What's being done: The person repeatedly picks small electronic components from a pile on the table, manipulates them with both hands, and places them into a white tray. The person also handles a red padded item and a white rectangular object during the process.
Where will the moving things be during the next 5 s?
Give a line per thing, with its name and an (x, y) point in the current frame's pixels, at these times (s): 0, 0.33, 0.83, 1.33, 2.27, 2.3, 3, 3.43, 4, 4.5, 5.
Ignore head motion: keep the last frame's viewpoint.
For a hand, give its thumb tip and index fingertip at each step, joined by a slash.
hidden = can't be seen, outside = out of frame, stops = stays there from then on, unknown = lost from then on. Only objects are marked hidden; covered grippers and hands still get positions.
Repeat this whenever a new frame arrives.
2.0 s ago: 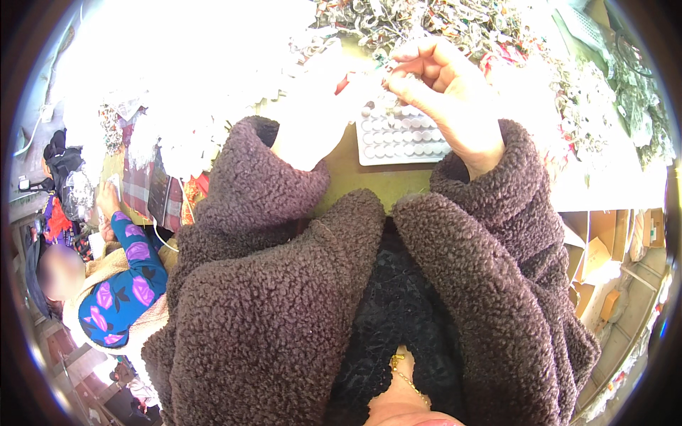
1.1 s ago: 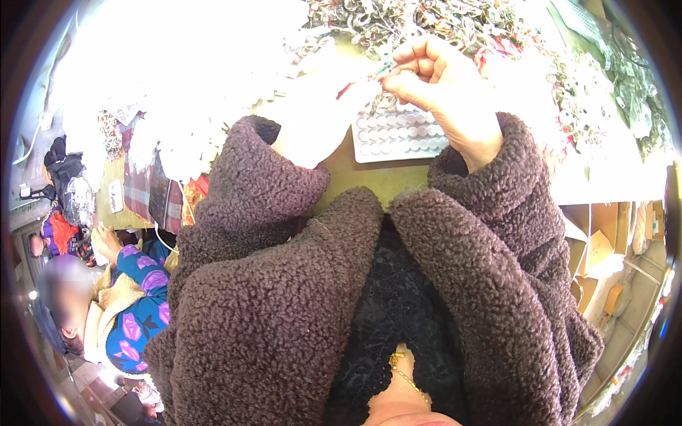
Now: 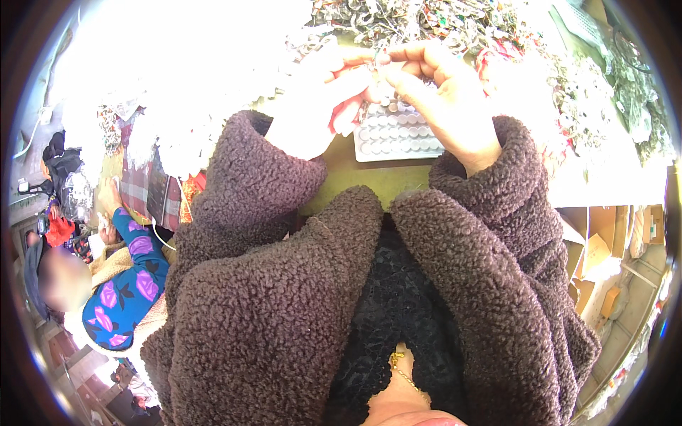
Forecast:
small metal keychain light component with green board: (382, 77) (357, 71) (373, 71) (372, 69) (390, 63) (390, 65) (386, 106) (382, 123) (363, 140) (374, 126) (387, 130)
left hand: (365, 77)/(376, 66) (341, 68)/(348, 60) (358, 75)/(364, 67) (350, 63)/(359, 65) (370, 94)/(378, 82) (370, 94)/(377, 81) (369, 116)/(373, 99) (366, 122)/(370, 121) (358, 134)/(362, 130) (257, 110)/(243, 102) (236, 114)/(236, 109)
right hand: (386, 80)/(387, 58) (379, 75)/(379, 68) (387, 71)/(390, 63) (381, 67)/(382, 58) (386, 79)/(392, 45) (382, 87)/(387, 55) (393, 117)/(391, 101) (406, 127)/(393, 103) (370, 149)/(358, 134) (383, 136)/(381, 124) (394, 130)/(395, 148)

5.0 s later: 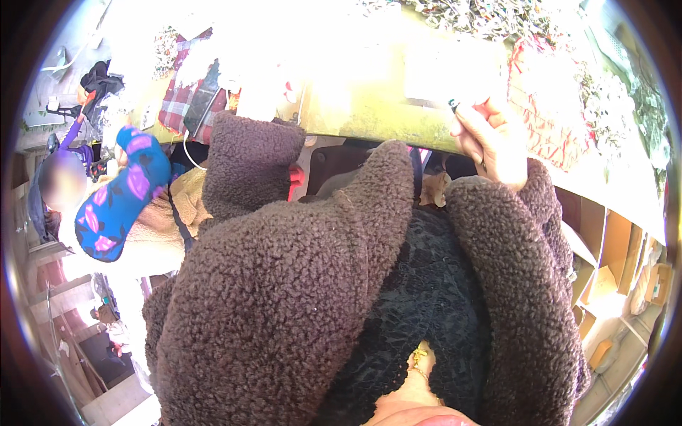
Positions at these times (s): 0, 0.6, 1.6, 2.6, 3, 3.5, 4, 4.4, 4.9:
small metal keychain light component with green board: (453, 106) (452, 96) (447, 105) (450, 113) (456, 108) (442, 111) (447, 114) (453, 115) (437, 116)
left hand: (293, 66)/(294, 62) (435, 103)/(444, 91) (444, 109)/(444, 101) (444, 108)/(448, 116) (444, 112)/(451, 110) (427, 98)/(441, 88) (429, 82)/(441, 84) (434, 75)/(449, 77) (425, 76)/(440, 79)
right hand: (459, 108)/(457, 126) (465, 100)/(463, 109) (459, 116)/(461, 109) (456, 117)/(462, 118) (460, 121)/(468, 107) (503, 77)/(504, 63) (540, 79)/(540, 76) (492, 85)/(493, 78) (485, 95)/(482, 88)

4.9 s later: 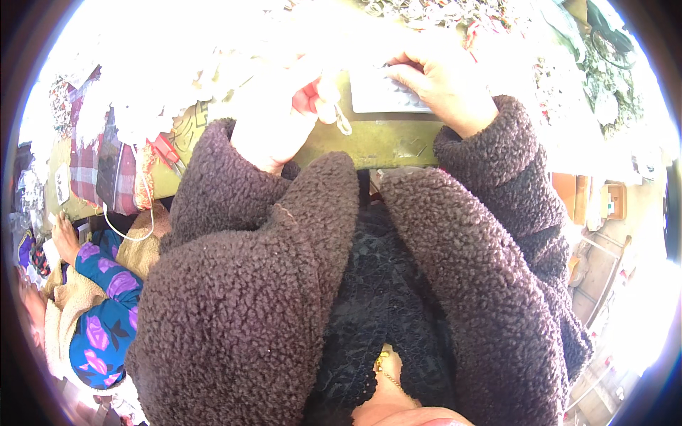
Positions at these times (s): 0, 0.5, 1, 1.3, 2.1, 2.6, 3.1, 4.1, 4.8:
small metal keychain light component with green board: (339, 110) (327, 108) (330, 88) (340, 88) (326, 99) (338, 84) (336, 93) (372, 128) (355, 107)
left hand: (317, 67)/(338, 66) (310, 73)/(322, 61) (314, 73)/(328, 69) (322, 71)/(339, 63) (315, 78)/(330, 72) (319, 69)/(335, 65) (314, 75)/(330, 72) (359, 108)/(371, 111) (367, 118)/(365, 97)
right hand: (397, 68)/(393, 60) (382, 81)/(381, 68) (347, 79)/(339, 58) (351, 77)/(344, 55) (388, 71)/(386, 61) (358, 73)/(357, 57) (344, 75)/(342, 69) (380, 113)/(373, 96) (373, 125)/(371, 106)

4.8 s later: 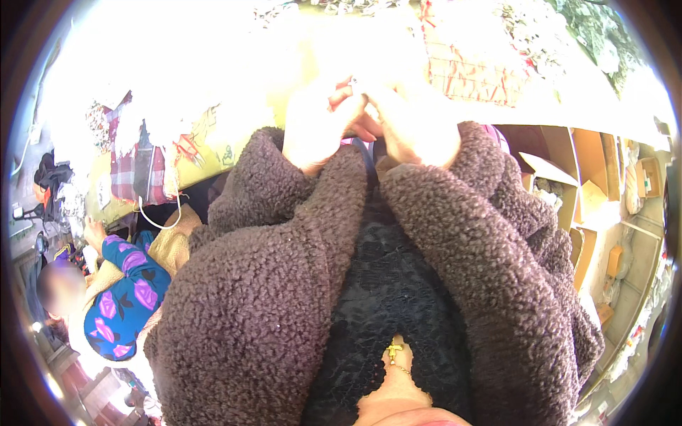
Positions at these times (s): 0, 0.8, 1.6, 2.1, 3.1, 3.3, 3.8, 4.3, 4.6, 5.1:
small metal keychain light component with green board: (356, 92) (388, 97) (385, 111) (379, 114) (422, 94) (523, 103) hidden hidden hidden hidden
small metal keychain light component: hidden hidden hidden hidden hidden hidden hidden (443, 6) (422, 70) (395, 96)
left hand: (365, 102)/(365, 80) (376, 85)/(395, 84) (370, 87)/(399, 101) (365, 88)/(384, 104) (410, 87)/(406, 78) (422, 89)/(421, 81) (381, 82)/(392, 84) (364, 84)/(374, 80) (374, 75)/(384, 67) (389, 104)/(399, 97)
right hand: (377, 107)/(374, 88) (412, 111)/(398, 92) (442, 72)/(437, 58) (402, 99)/(397, 90) (444, 106)/(444, 77) (527, 104)/(519, 97) (519, 5)/outside (449, 13)/(451, 8) (430, 76)/(427, 60) (405, 115)/(385, 88)

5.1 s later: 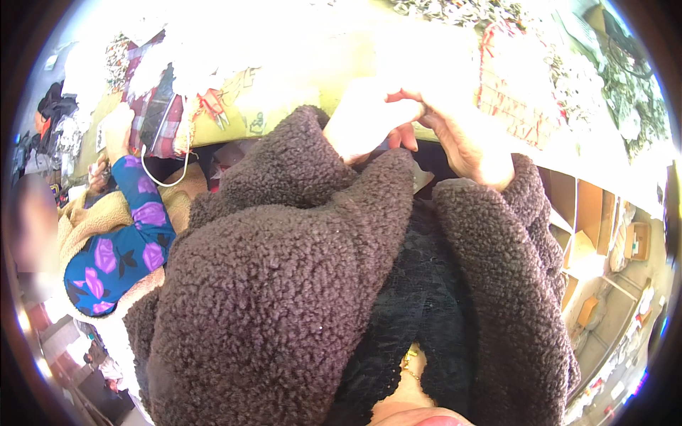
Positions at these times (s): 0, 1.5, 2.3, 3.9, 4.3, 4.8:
small metal keychain light component: (422, 104) (419, 90) (400, 91) (361, 65) (359, 55) (360, 63)
left hand: (418, 109)/(426, 105) (397, 99)/(410, 92) (391, 87)/(394, 90) (312, 53)/(323, 56) (330, 69)/(337, 72) (336, 74)/(347, 71)
right hand: (426, 124)/(414, 95) (435, 87)/(441, 125) (410, 103)/(408, 95) (427, 35)/(422, 24) (422, 47)/(421, 42) (423, 57)/(421, 47)

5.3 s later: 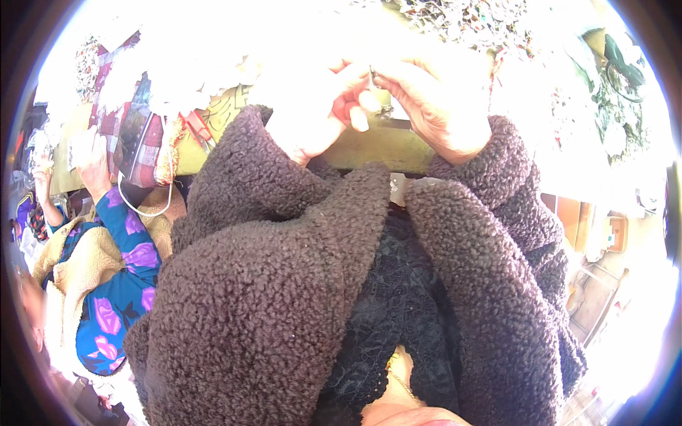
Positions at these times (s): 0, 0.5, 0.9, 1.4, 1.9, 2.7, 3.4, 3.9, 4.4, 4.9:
small metal keychain light component: (376, 89) (384, 97) (383, 91) (390, 87) (383, 93) (386, 98) (416, 127) (394, 112) (403, 114) (413, 126)
left hand: (355, 67)/(370, 65) (368, 81)/(378, 74) (369, 78)/(381, 72) (366, 77)/(376, 74) (375, 91)/(383, 88) (363, 79)/(380, 79) (419, 117)/(430, 118) (383, 88)/(400, 96) (397, 96)/(398, 105) (404, 114)/(407, 123)
right hand: (388, 78)/(380, 62) (390, 77)/(391, 66) (429, 51)/(426, 43) (427, 71)/(429, 64) (429, 76)/(431, 71) (393, 83)/(393, 77) (424, 99)/(422, 84) (401, 113)/(401, 92) (410, 120)/(416, 97) (431, 114)/(430, 101)

